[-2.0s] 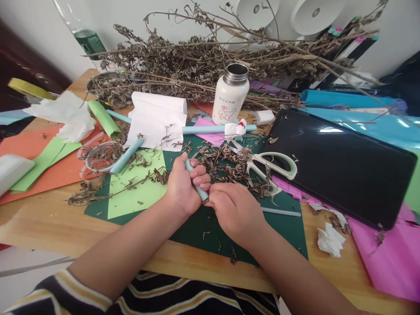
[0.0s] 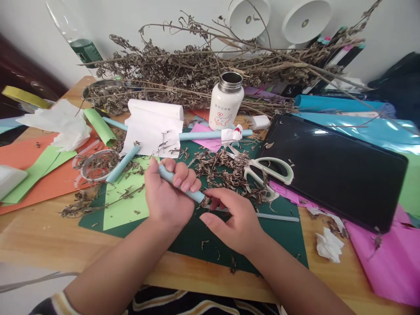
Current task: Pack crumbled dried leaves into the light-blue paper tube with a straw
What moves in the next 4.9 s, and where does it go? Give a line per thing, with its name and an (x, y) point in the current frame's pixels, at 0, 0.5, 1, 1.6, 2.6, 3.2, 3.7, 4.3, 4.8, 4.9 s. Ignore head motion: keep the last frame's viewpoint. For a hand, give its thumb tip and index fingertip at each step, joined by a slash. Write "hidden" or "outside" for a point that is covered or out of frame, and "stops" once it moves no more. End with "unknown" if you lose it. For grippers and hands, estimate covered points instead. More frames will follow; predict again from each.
light-blue paper tube: (181, 184) (186, 187) (180, 183) (225, 225) hidden (208, 208) (196, 241) (196, 223) stops
clump of crumbled dried leaves: hidden hidden (223, 199) (238, 223) hidden (238, 211) (269, 247) (278, 251) (281, 255) (277, 252)
left hand: (156, 158)/(170, 173) (166, 160)/(176, 176) (167, 157)/(171, 170) (237, 230)/(256, 231) (233, 213)/(232, 230) (234, 221)/(219, 209) (214, 241)/(204, 236) (215, 224)/(206, 219) stops
right hand: (203, 214)/(202, 196) (207, 209)/(204, 208) (223, 203)/(219, 202) (242, 231)/(229, 219) (221, 230)/(214, 215) (234, 217)/(229, 208) (272, 256)/(266, 244) (279, 251)/(270, 248) (294, 258)/(285, 258) (289, 255)/(280, 251)

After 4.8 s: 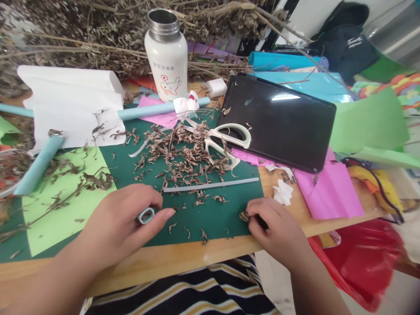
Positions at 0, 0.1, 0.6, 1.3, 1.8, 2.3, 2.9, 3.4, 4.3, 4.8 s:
light-blue paper tube: (146, 216) (146, 215) (149, 214) (179, 223) (178, 226) (180, 232) (187, 242) (190, 241) (189, 261) (183, 232)
clump of crumbled dried leaves: (245, 216) (241, 215) (243, 214) (242, 210) (189, 225) (189, 231) (195, 246) (201, 242) (194, 235) (191, 231)
left hand: (167, 210)/(158, 211) (168, 208)/(158, 210) (171, 213)/(163, 211) (175, 227)/(186, 222) (175, 231)/(187, 221) (176, 236)/(187, 226) (184, 245)/(194, 233) (187, 249)/(198, 242) (186, 263)/(202, 260) (177, 236)/(191, 221)
right hand: (255, 215)/(248, 217) (251, 213)/(243, 213) (249, 211)/(246, 202) (248, 212)/(245, 213) (202, 230)/(190, 228) (200, 228)/(192, 232) (210, 238)/(191, 248) (203, 236)/(209, 236) (208, 250)/(215, 252) (248, 224)/(250, 207)

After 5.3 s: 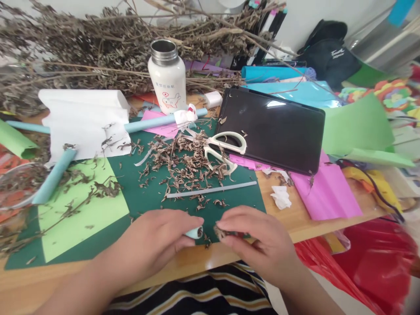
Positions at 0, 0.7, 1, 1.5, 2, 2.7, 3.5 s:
light-blue paper tube: (193, 233) (194, 248) (194, 244) (188, 243) (191, 242) (181, 250) (194, 251)
clump of crumbled dried leaves: (199, 232) (204, 244) (203, 242) (199, 243) (202, 242) (191, 248) (199, 251)
left hand: (191, 237)/(199, 225) (194, 255)/(198, 241) (194, 250)/(197, 241) (193, 251)/(199, 246) (197, 248)/(199, 255) (194, 255)/(179, 272) (207, 271)/(188, 251)
right hand: (223, 234)/(218, 229) (208, 241)/(214, 253) (207, 237)/(202, 243) (210, 247)/(198, 245) (211, 242)/(205, 250) (190, 261)/(191, 244) (202, 249)/(206, 254)

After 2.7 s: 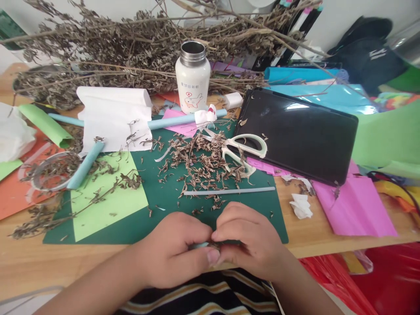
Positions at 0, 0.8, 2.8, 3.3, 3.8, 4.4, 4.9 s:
light-blue paper tube: (201, 246) (212, 248) hidden hidden (255, 243) (252, 244) (257, 246)
clump of crumbled dried leaves: (214, 245) (218, 249) hidden hidden (259, 245) (259, 246) hidden
left hand: (214, 252)/(198, 266) (227, 270)/(205, 248) unknown
right hand: (213, 258)/(213, 242) (221, 248)/(226, 253) unknown

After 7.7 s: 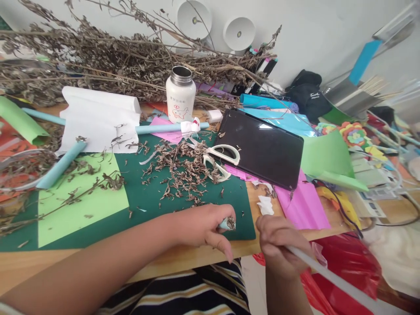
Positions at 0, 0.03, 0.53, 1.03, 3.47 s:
translucent plastic straw: (295, 260) (295, 260) (243, 218) (221, 183) (345, 292)
left hand: (242, 266)/(226, 228) (242, 266)/(226, 228) (242, 258)/(233, 231) (240, 251)/(225, 238) (236, 223)/(231, 232)

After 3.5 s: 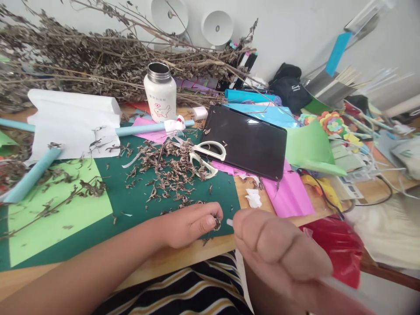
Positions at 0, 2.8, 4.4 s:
translucent plastic straw: (315, 276) (305, 246) (277, 243)
left hand: (219, 220)/(218, 229) (227, 242)/(219, 232) (228, 240)/(220, 234)
right hand: (337, 288)/(284, 267) (368, 293)/(282, 258) (294, 246)/(251, 243)

